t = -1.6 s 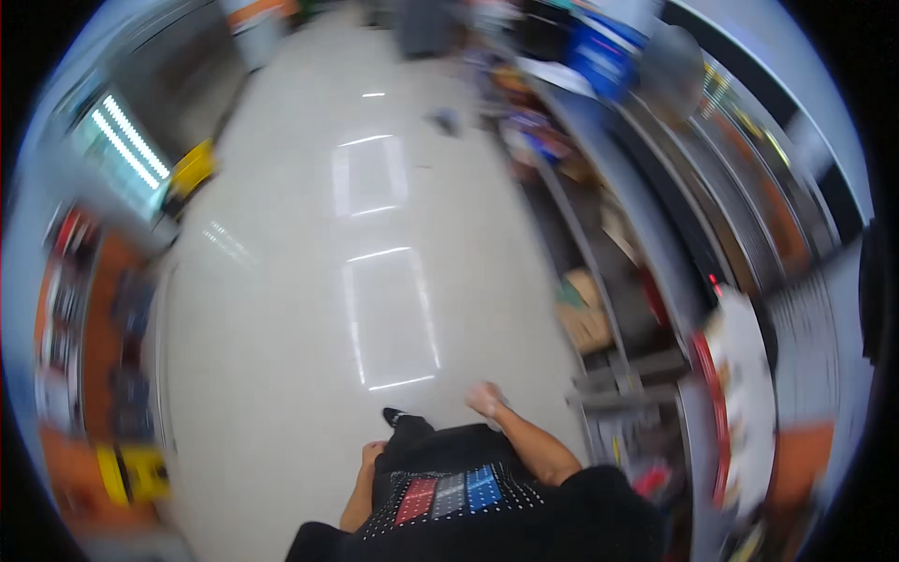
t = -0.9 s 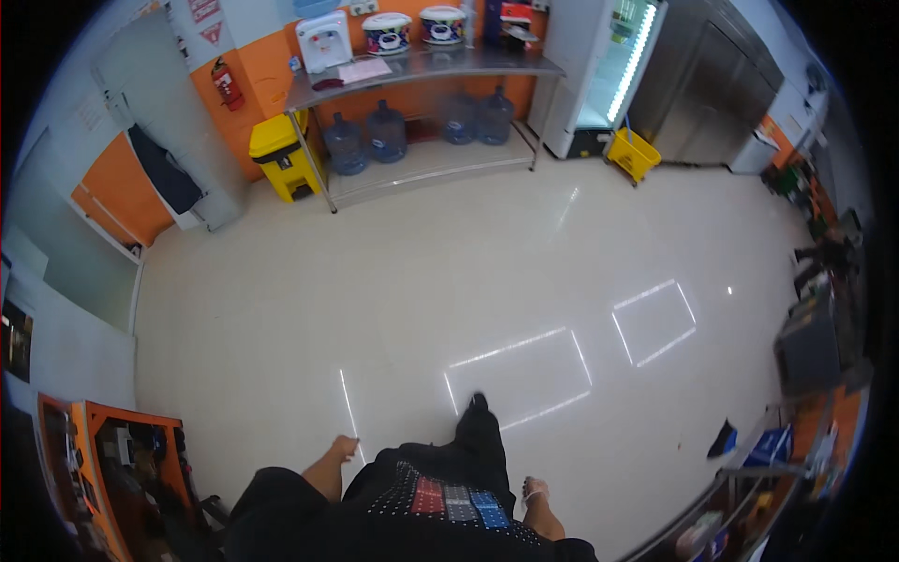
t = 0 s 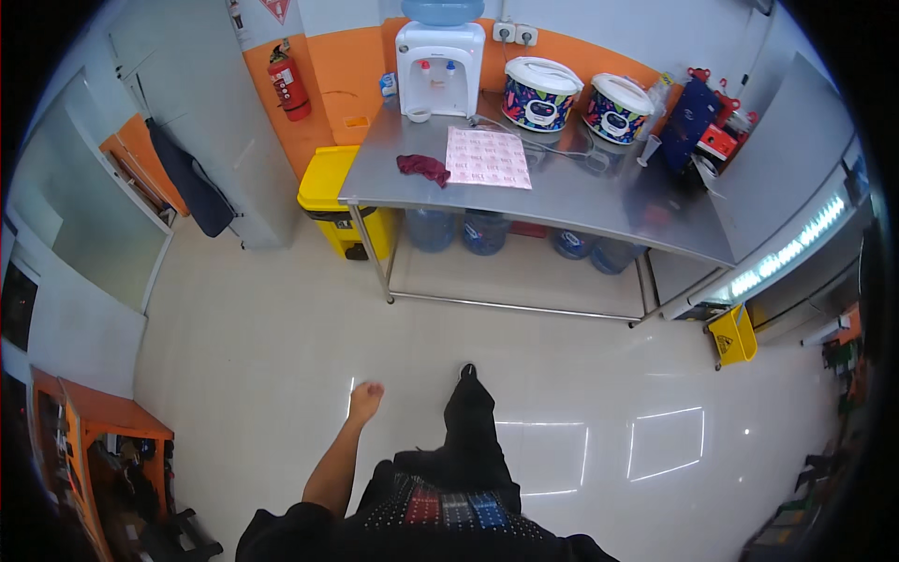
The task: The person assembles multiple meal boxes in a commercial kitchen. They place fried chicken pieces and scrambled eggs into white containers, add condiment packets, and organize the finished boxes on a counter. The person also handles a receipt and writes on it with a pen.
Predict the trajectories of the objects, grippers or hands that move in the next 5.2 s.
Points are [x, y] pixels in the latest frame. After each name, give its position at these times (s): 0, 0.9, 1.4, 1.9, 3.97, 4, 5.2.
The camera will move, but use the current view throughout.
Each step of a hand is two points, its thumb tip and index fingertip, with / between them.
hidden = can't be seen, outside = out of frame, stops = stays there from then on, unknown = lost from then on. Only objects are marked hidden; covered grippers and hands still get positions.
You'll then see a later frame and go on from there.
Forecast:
small brown sauce packet: hidden [421, 118] [423, 120] [418, 118] outside outside hidden
left hand: [381, 388]/[378, 389] [415, 118]/[414, 118] [427, 126]/[425, 124] [419, 115]/[418, 116] outside outside unknown
right hand: [504, 508]/[506, 510] [487, 353]/[482, 358] [479, 346]/[478, 352] [475, 345]/[475, 352] outside outside unknown

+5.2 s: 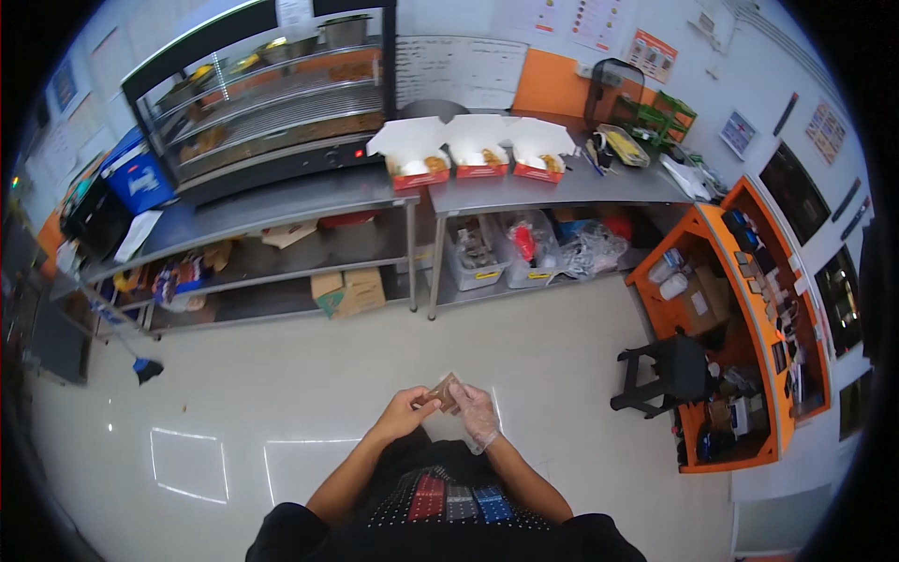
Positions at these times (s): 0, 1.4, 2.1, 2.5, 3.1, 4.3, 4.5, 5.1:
small brown sauce packet: [444, 392] hidden [456, 168] [463, 167] hidden [464, 154] [464, 154] hidden
left hand: [439, 404]/[436, 406] [395, 266]/[399, 285] [407, 240]/[396, 263] [433, 183]/[432, 180] [444, 163]/[448, 157] [461, 256]/[457, 261] [484, 270]/[491, 273] [621, 184]/[619, 186]
right hand: [450, 388]/[442, 395] [462, 166]/[463, 167] [455, 173]/[455, 173] [463, 174]/[466, 175] [464, 166]/[465, 167] [544, 206]/[541, 210] [583, 221]/[581, 224] [637, 171]/[641, 168]

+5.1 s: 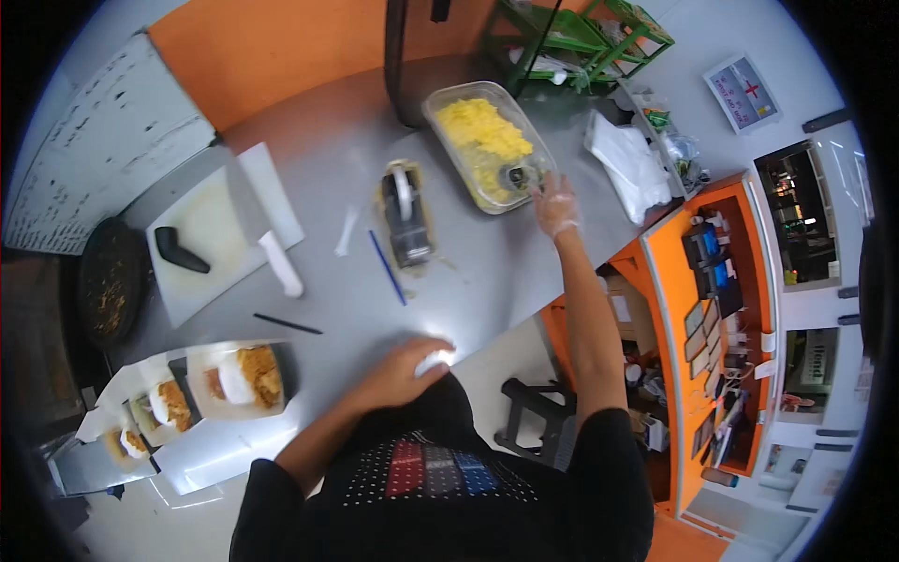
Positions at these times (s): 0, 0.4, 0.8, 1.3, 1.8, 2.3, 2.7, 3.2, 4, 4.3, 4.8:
metal portion scoop: [517, 177] [516, 157] [475, 174] [481, 149] [480, 145] [481, 161] [505, 187] [504, 174] [484, 175] [488, 173] [510, 178]
clear tub of scrambled eggs: [487, 145] [494, 142] [489, 140] [493, 138] [500, 138] [498, 141] [501, 139] [504, 140] stops
left hand: [444, 368]/[448, 350] [494, 211]/[475, 180] [492, 207]/[477, 175] [492, 203]/[474, 171] [490, 208]/[469, 174] [486, 206]/[465, 177] [489, 201]/[472, 175] [487, 199]/[476, 174] [484, 181]/[471, 161] [482, 181]/[468, 160] [485, 185]/[477, 166]
right hand: [534, 194]/[546, 180] [521, 191]/[523, 178] [502, 190]/[493, 178] [498, 175]/[494, 150] [493, 179]/[484, 160] [506, 187]/[495, 178] [515, 191]/[516, 199] [513, 189]/[519, 202] [484, 193]/[478, 199] [488, 183]/[480, 190] [518, 190]/[505, 197]

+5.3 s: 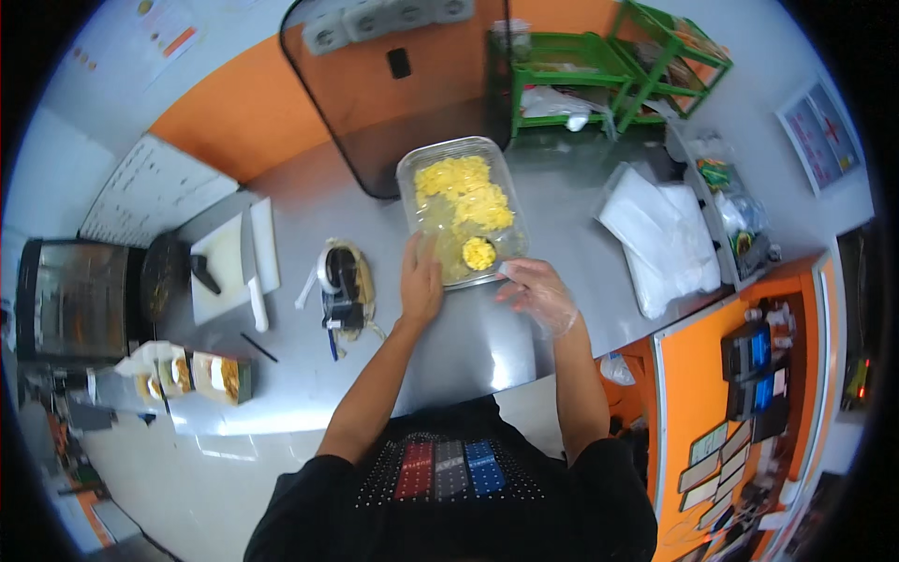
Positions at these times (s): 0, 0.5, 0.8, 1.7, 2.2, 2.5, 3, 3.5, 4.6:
metal portion scoop: [479, 254] [396, 336] [255, 397] [218, 377] [214, 385] [210, 377] [470, 271] [448, 238] [445, 226]
left hand: [437, 260]/[433, 237] [376, 399]/[378, 386] [222, 408]/[215, 398] [198, 372]/[196, 370] [199, 375]/[196, 371] [199, 373]/[195, 368] [223, 387]/[219, 383] [441, 256]/[425, 227] [438, 259]/[421, 232]
right hand: [511, 267]/[502, 266] [422, 350]/[421, 343] [268, 394]/[271, 394] [228, 387]/[228, 384] [226, 402]/[224, 385] [222, 394]/[220, 380] [455, 307]/[462, 287] [478, 255]/[470, 244] [476, 250]/[471, 243]

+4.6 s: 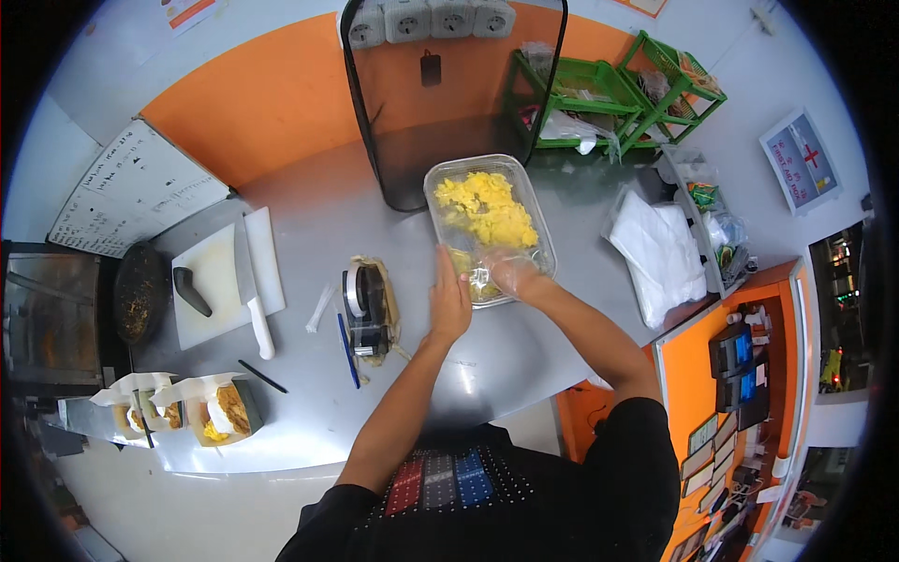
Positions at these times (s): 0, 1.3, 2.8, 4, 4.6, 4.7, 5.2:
metal portion scoop: [461, 242] [486, 291] [531, 284] [162, 406] [159, 406] [156, 421] [535, 306]
left hand: [463, 276]/[443, 248] [480, 294]/[475, 265] [459, 379]/[461, 360] [147, 398]/[145, 392] [138, 407]/[137, 399] [131, 419]/[132, 410] [307, 419]/[308, 415]
right hand: [494, 266]/[487, 259] [507, 292]/[507, 301] [553, 314]/[548, 311] [180, 428]/[176, 419] [176, 430]/[172, 420] [178, 443]/[174, 432] [529, 335]/[537, 319]

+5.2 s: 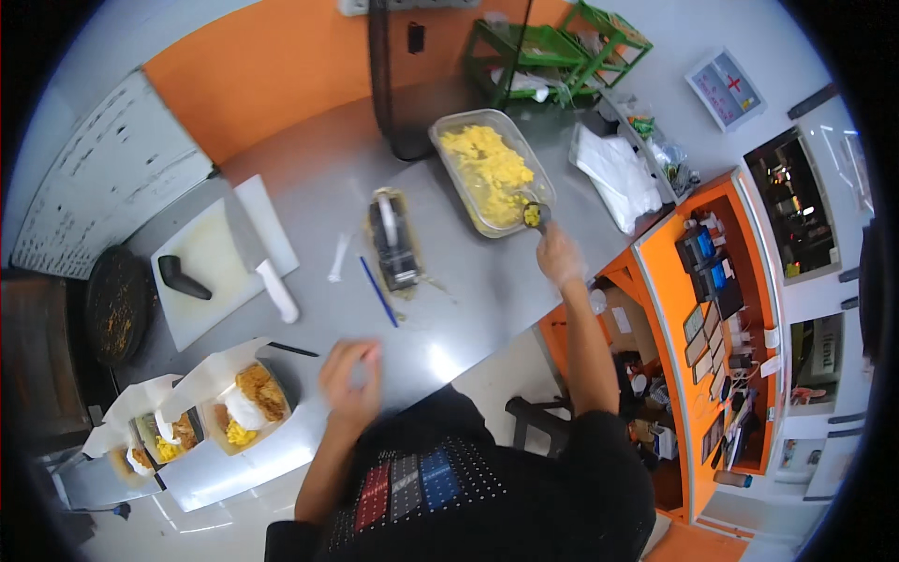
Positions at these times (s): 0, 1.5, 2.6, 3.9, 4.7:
metal portion scoop: [537, 216] [473, 180] [515, 195] [528, 187] [189, 445]
left hand: [374, 352]/[373, 348] [494, 216]/[472, 191] [494, 217]/[477, 192] [492, 227]/[480, 199] [268, 474]/[276, 465]
right hand: [539, 241]/[540, 229] [509, 195]/[492, 186] [531, 195]/[531, 194] [548, 209]/[541, 203] [209, 443]/[207, 439]

